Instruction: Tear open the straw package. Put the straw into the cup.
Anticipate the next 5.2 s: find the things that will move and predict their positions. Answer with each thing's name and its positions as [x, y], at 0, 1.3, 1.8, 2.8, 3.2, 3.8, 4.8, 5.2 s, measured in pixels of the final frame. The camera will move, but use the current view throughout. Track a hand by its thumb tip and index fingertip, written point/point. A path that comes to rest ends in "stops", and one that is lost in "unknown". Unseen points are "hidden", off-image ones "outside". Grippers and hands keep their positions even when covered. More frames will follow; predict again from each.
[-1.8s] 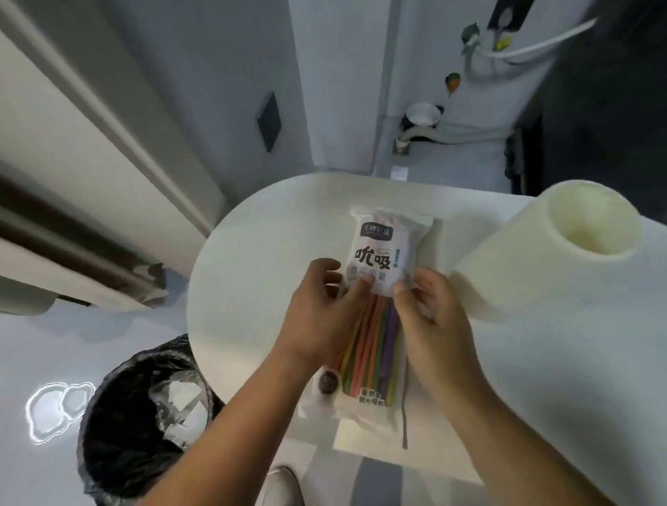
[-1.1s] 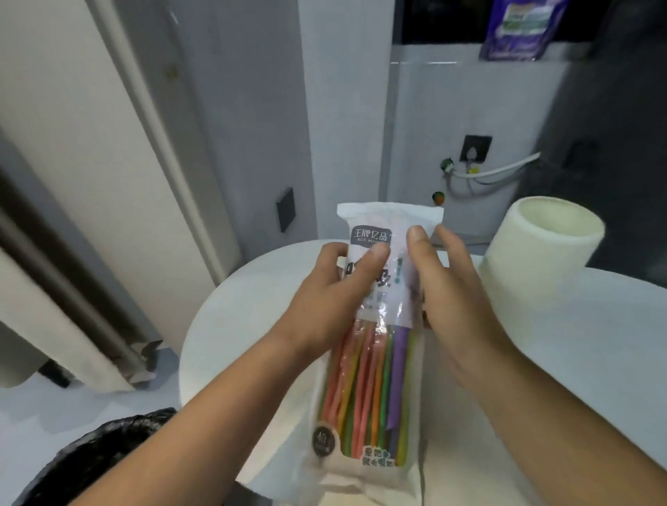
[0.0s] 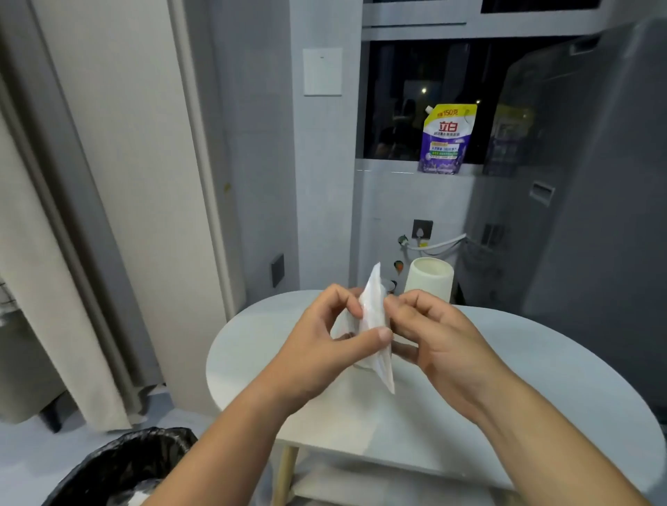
plastic straw package: [373, 323] [368, 345] [365, 340] [355, 330] [347, 325] [318, 271] [286, 283] [271, 302]
bunch of pink, yellow and green straws: hidden hidden hidden hidden hidden hidden [305, 279] [321, 303]
left hand: [384, 337]/[356, 325] [375, 337]/[371, 342] [371, 335]/[369, 343] [347, 302]/[330, 315] [324, 301]/[372, 315] [374, 282]/[345, 272] [337, 288]/[324, 282] [323, 292]/[309, 289]
right hand: [379, 300]/[385, 322] [373, 327]/[363, 338] [369, 325]/[364, 345] [399, 314]/[398, 317] [394, 321]/[396, 322] [428, 316]/[392, 322] [392, 313]/[385, 326] [400, 309]/[399, 314]

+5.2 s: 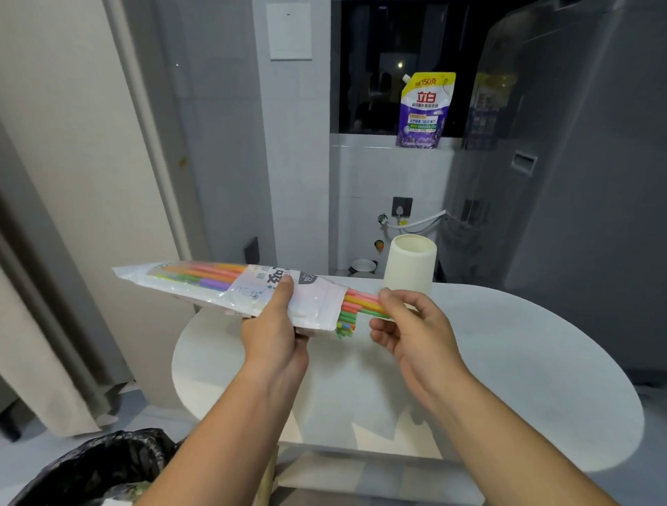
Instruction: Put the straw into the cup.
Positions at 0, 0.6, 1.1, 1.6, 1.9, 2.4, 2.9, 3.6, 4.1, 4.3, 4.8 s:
plastic straw package: [238, 290] [243, 303] [247, 307] [238, 309] [238, 308] [238, 315] [239, 317] [242, 315] [244, 314] [246, 312] [272, 311]
bunch of pink, yellow and green straws: [294, 289] [338, 294] [344, 295] [344, 298] [347, 298] [370, 288] [370, 284] [452, 246] [514, 227] [549, 205] [588, 183]
left hand: [295, 277]/[281, 274] [297, 283]/[287, 283] [298, 289]/[291, 289] [292, 290]/[283, 291] [293, 289]/[281, 290] [289, 289]/[280, 292] [290, 291]/[279, 296] [293, 290]/[282, 296] [293, 290]/[278, 296] [296, 290]/[283, 294] [319, 293]/[306, 295]
right hand: [381, 291]/[380, 296] [389, 279]/[385, 284] [406, 274]/[385, 287] [413, 273]/[394, 289] [380, 285]/[385, 278] [410, 266]/[411, 287] [408, 260]/[401, 268] [468, 222]/[459, 239] [541, 203]/[532, 221] [572, 179]/[565, 199] [590, 160]/[580, 184]

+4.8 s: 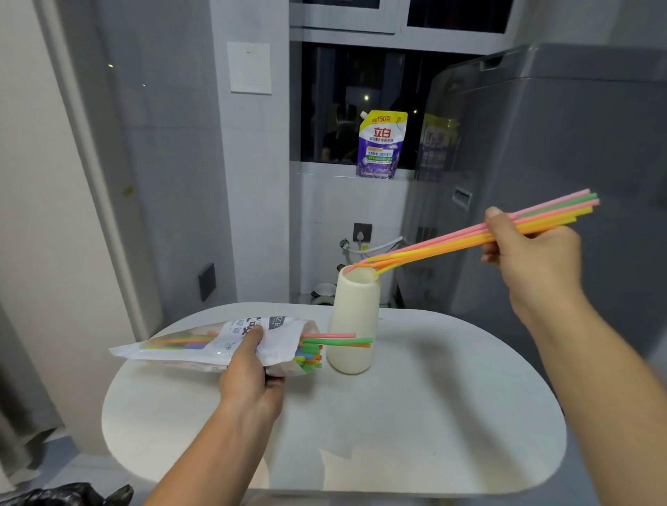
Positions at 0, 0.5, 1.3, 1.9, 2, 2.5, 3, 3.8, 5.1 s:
plastic straw package: [216, 345] [238, 347] [232, 347] [217, 341] [209, 338] [205, 326] [187, 335] [177, 346] [208, 346]
bunch of pink, yellow and green straws: [471, 236] [463, 225] [378, 247] [350, 275] stops
bunch of pink, orange and green straws: hidden hidden hidden [318, 344] [313, 342] [309, 345] [299, 330] [392, 270] [397, 246]
left hand: [265, 325]/[254, 326] [286, 330]/[275, 329] [282, 331]/[274, 327] [266, 324]/[258, 321] [263, 321]/[254, 318] [256, 315]/[241, 309] [248, 319]/[234, 318] [234, 320]/[224, 322] [256, 326]/[244, 327]
right hand: [495, 206]/[488, 226] [474, 196]/[472, 221] [389, 215]/[396, 231] [401, 242]/[396, 266] [381, 270]/[375, 301] [317, 346]/[316, 348] [347, 319]/[344, 319] [428, 240]/[420, 258] [406, 213]/[411, 235]

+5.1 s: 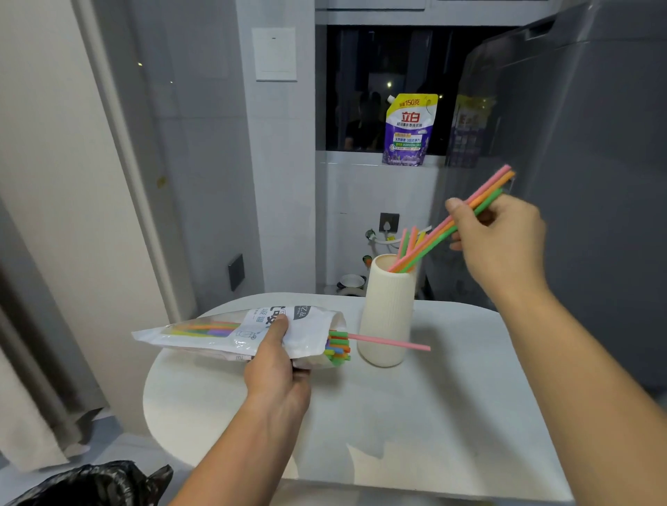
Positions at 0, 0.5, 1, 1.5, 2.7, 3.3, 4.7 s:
plastic straw package: [242, 335] [234, 332] [237, 297] [265, 282] [235, 326] [228, 331] [243, 335]
bunch of pink, orange and green straws: [440, 232] [404, 265] hidden hidden hidden hidden hidden
bunch of green and red straws: hidden hidden hidden hidden [342, 327] [339, 307] [475, 211]
left hand: [289, 315]/[276, 317] [285, 312]/[273, 314] [295, 290]/[274, 282] [326, 302]/[299, 280] [291, 314]/[277, 310] [278, 312]/[272, 312] [290, 318]/[283, 318]
right hand: [450, 196]/[455, 220] [432, 216]/[442, 221] [393, 325]/[366, 345] [387, 333]/[351, 342] [372, 331]/[371, 330] [413, 279]/[413, 279] [511, 158]/[494, 190]

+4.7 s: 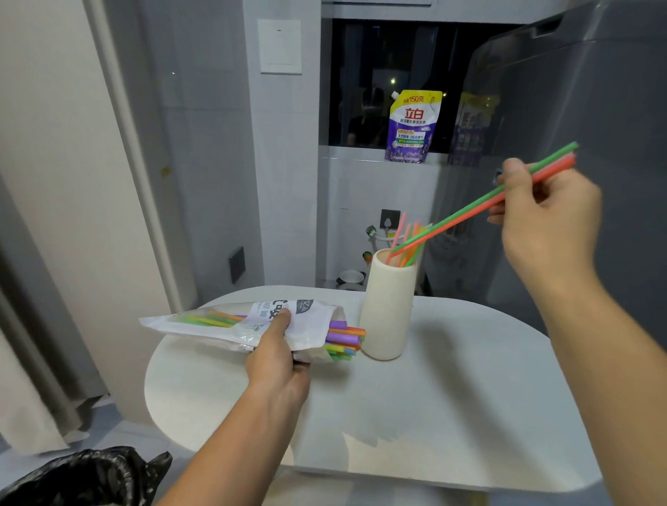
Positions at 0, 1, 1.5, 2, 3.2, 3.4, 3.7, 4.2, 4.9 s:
plastic straw package: [244, 326] [241, 316] [237, 318] [228, 320] [213, 318] [214, 318] [222, 318] [224, 320] [232, 323]
bunch of green and red straws: [477, 207] [408, 259] hidden hidden hidden hidden hidden hidden hidden
bunch of red, purple and green straws: hidden hidden [337, 319] [333, 314] [323, 312] [324, 311] [330, 316] [357, 313] [368, 306]
left hand: [291, 309]/[284, 310] [290, 302]/[281, 301] [289, 302]/[282, 302] [283, 304]/[271, 305] [271, 301]/[256, 302] [271, 301]/[255, 302] [279, 304]/[263, 304] [280, 305]/[264, 307] [286, 307]/[275, 307]
right hand: [515, 154]/[497, 186] [410, 256]/[410, 288] [355, 319]/[353, 321] [367, 313]/[365, 317] [392, 308]/[387, 311] [388, 305]/[385, 310] [378, 303]/[369, 313] [406, 296]/[411, 324] [402, 283]/[393, 299]

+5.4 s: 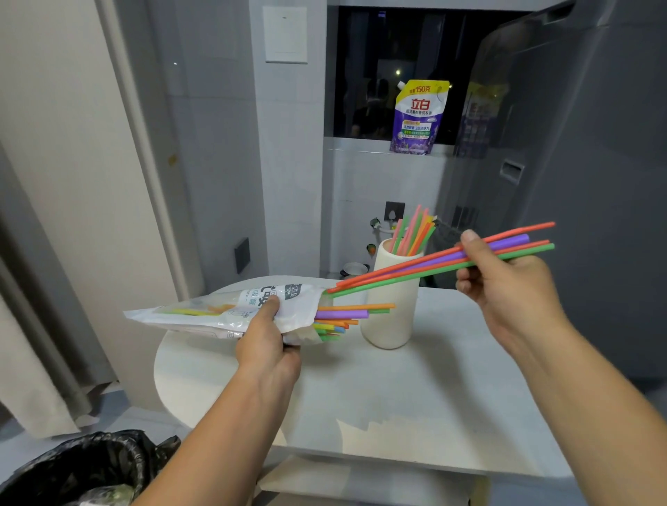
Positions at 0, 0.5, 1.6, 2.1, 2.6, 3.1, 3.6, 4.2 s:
plastic straw package: [228, 315] [236, 315] [249, 313] [244, 311] [238, 307] [247, 309] [254, 310] [239, 310]
bunch of red, purple and green straws: [438, 262] [516, 204] [416, 226] [395, 245] stops
bunch of orange, green and purple straws: [323, 312] [327, 314] [340, 322] [335, 317] [340, 312] [353, 302] [356, 304] [400, 273]
left hand: [282, 295]/[273, 296] [285, 298]/[276, 299] [297, 298]/[290, 301] [291, 296]/[283, 299] [291, 292]/[279, 294] [299, 295]/[290, 297] [306, 299]/[298, 301] [291, 293]/[284, 296]
right hand: [466, 231]/[459, 249] [544, 165]/[541, 187] [409, 195]/[425, 202] [443, 191]/[444, 212] [367, 317]/[367, 317] [411, 283]/[416, 293] [392, 283]/[384, 294] [436, 241]/[418, 266]

